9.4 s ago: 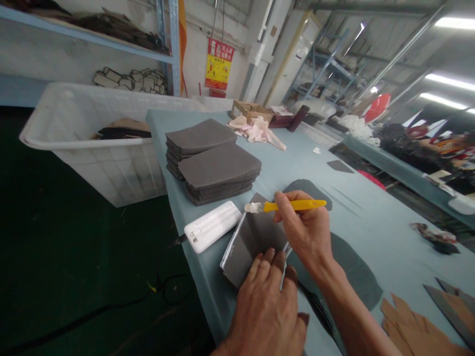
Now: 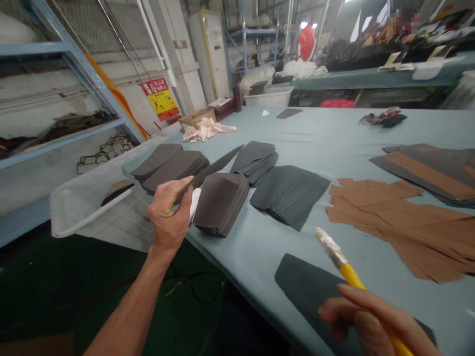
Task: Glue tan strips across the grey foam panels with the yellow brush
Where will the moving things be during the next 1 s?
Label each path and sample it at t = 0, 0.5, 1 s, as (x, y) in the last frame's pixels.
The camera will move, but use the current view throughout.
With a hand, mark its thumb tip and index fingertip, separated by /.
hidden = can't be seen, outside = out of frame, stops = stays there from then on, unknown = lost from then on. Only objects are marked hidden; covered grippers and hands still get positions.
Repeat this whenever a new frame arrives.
grey foam panel: (210, 169) (327, 242) (389, 261)
left hand: (191, 191)/(194, 181) (268, 237)/(281, 231) (291, 252)/(306, 247)

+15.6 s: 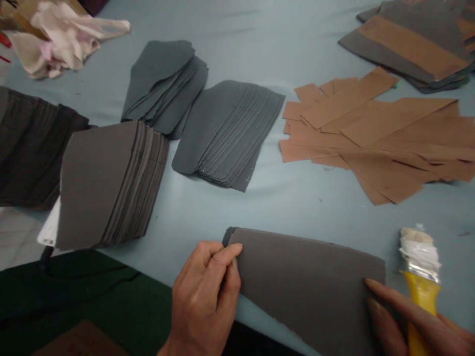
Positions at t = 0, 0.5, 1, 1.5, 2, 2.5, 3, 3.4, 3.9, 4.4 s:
yellow-handled glue brush: hidden (420, 311) (425, 313) outside (372, 278) (362, 286) (366, 281) (361, 280) (366, 286) (366, 287)
grey foam panel: (308, 287) (305, 288) (304, 286) (301, 286) (296, 283) (297, 285) (294, 281) (291, 282) (295, 283) (297, 281)
left hand: (227, 258)/(242, 248) (227, 257)/(240, 246) (291, 280)/(304, 263) (285, 281)/(297, 262) (283, 282)/(295, 261) (269, 278)/(282, 261) (238, 262)/(250, 249) (230, 258)/(241, 245) (343, 343)/(322, 269) (284, 302)/(265, 245)

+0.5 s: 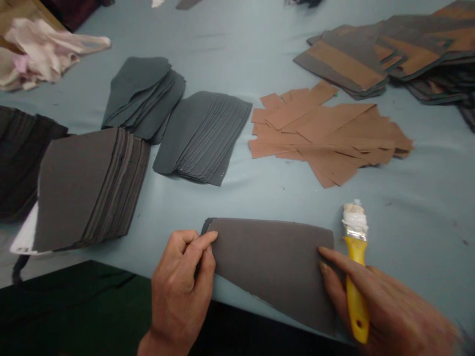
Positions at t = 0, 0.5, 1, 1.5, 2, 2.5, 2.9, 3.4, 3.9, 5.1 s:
yellow-handled glue brush: (356, 267) (356, 267) (385, 279) (317, 244) (311, 252) (314, 248) (312, 248) (313, 251) (313, 251) (286, 291)
grey foam panel: (273, 265) (272, 263) (270, 263) (266, 262) (266, 262) (264, 260) (262, 262) (264, 261) (267, 260) (271, 269)
left hand: (204, 244)/(215, 233) (259, 257)/(269, 242) (255, 260)/(264, 242) (255, 262)/(263, 242) (241, 259)/(251, 242) (214, 248)/(224, 236) (207, 246)/(217, 233) (297, 299)/(281, 243) (256, 279)/(238, 231) (295, 322)/(274, 266)
right hand: (322, 274)/(322, 251) (328, 263)/(322, 250) (335, 269)/(335, 262) (293, 259)/(286, 247) (280, 266)/(282, 255) (280, 264)/(284, 253) (279, 265)/(284, 252) (284, 269)/(283, 252) (279, 269)/(285, 254) (287, 274)/(258, 277)

